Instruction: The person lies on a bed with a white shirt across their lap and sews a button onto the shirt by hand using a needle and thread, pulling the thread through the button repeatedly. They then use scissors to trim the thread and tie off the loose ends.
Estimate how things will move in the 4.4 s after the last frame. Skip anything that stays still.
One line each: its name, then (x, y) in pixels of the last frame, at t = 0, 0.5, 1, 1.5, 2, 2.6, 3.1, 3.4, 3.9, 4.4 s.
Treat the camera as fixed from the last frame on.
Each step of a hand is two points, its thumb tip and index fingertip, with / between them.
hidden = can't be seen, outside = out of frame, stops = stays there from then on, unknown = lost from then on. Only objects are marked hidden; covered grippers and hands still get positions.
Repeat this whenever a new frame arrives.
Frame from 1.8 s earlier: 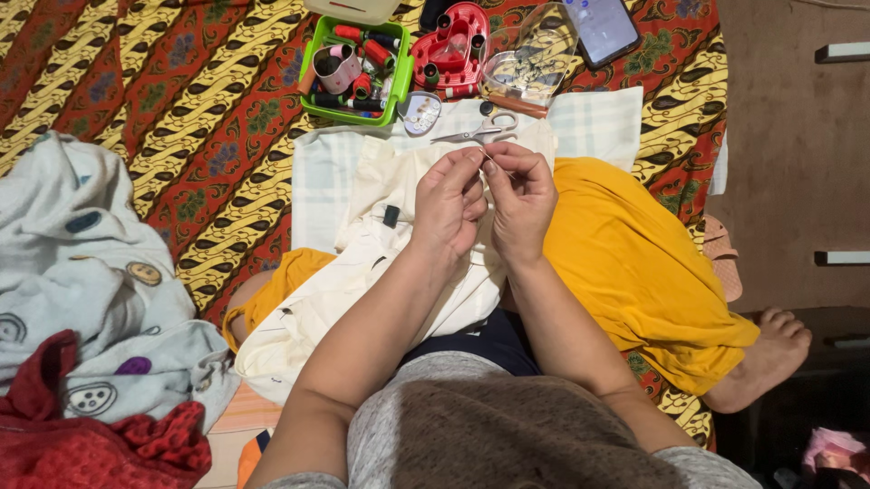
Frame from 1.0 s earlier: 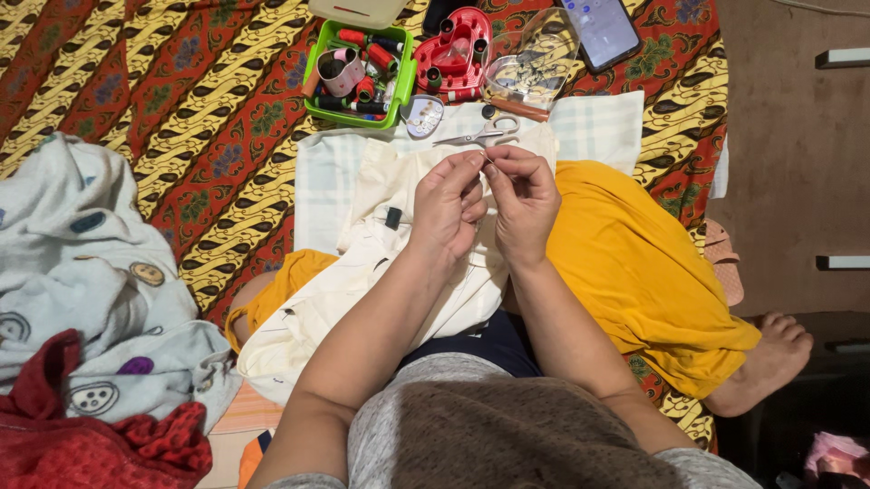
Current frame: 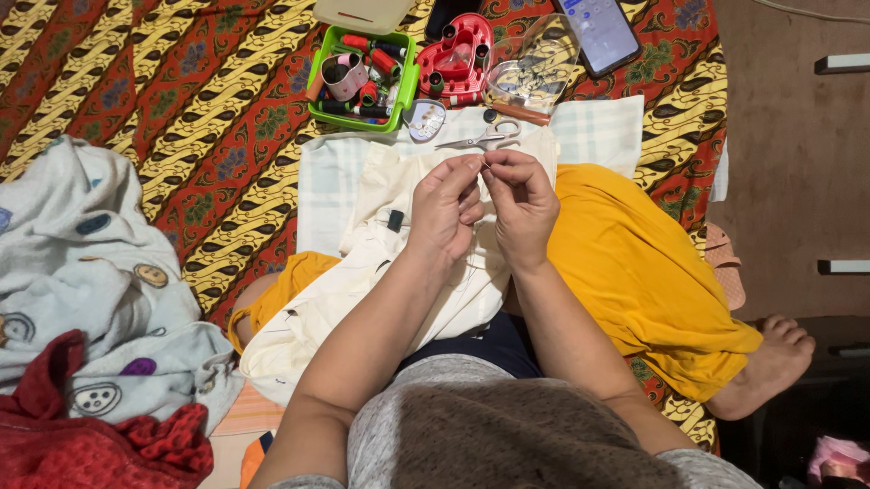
sewing needle: (485, 163) (485, 164) (483, 164) (475, 175) stops
left hand: (474, 160)/(477, 162) (472, 163)/(480, 160) (470, 165)/(478, 161) (460, 166)/(467, 166) (462, 174)/(468, 171) (465, 175)/(468, 174) (466, 177)/(468, 176) stops
right hand: (488, 174)/(497, 171) (488, 175)/(495, 174) (487, 176)/(494, 175) (481, 184)/(486, 181) (483, 184)/(489, 182) (484, 181)/(490, 182) (484, 185)/(490, 186) stops

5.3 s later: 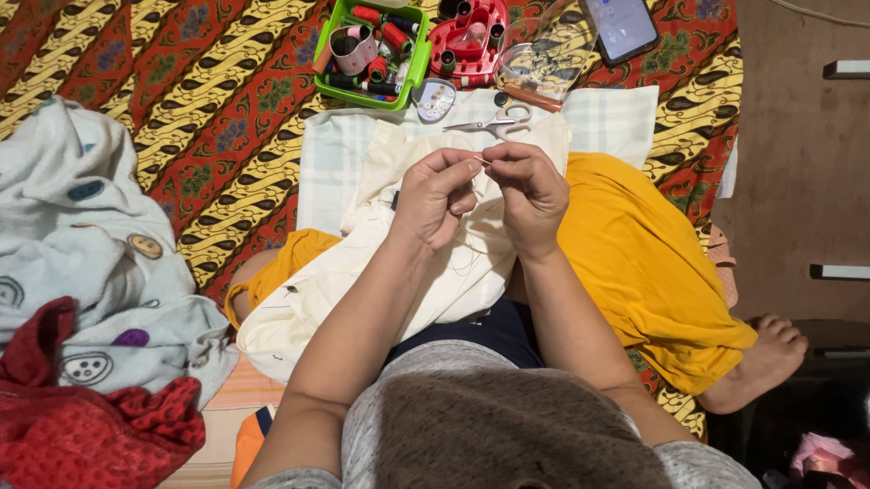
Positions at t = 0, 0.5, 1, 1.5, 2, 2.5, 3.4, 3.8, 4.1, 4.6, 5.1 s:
sewing needle: (484, 162) (484, 163) (485, 162) (485, 163) (484, 164) (484, 164) (483, 168) (472, 181) (463, 189) stops
thin black thread: (468, 249) (468, 247) (469, 247) (468, 246) (467, 246) (465, 245) (460, 243) (450, 243) (446, 246) stops
left hand: (473, 162)/(471, 160) (473, 162)/(473, 159) (472, 163)/(473, 158) (472, 164)/(472, 161) (473, 166)/(473, 162) (472, 164)/(472, 162) (471, 169)/(469, 166) (462, 181)/(463, 178) (454, 190)/(456, 185) (449, 191)/(450, 185) (447, 191)/(448, 185)
right hand: (493, 168)/(498, 171) (493, 168)/(496, 170) (494, 167)/(499, 170) (495, 168)/(498, 171) (495, 167)/(498, 172) (495, 167)/(498, 171) (497, 172)/(497, 173) (476, 183)/(486, 178) (467, 193)/(476, 189) stops

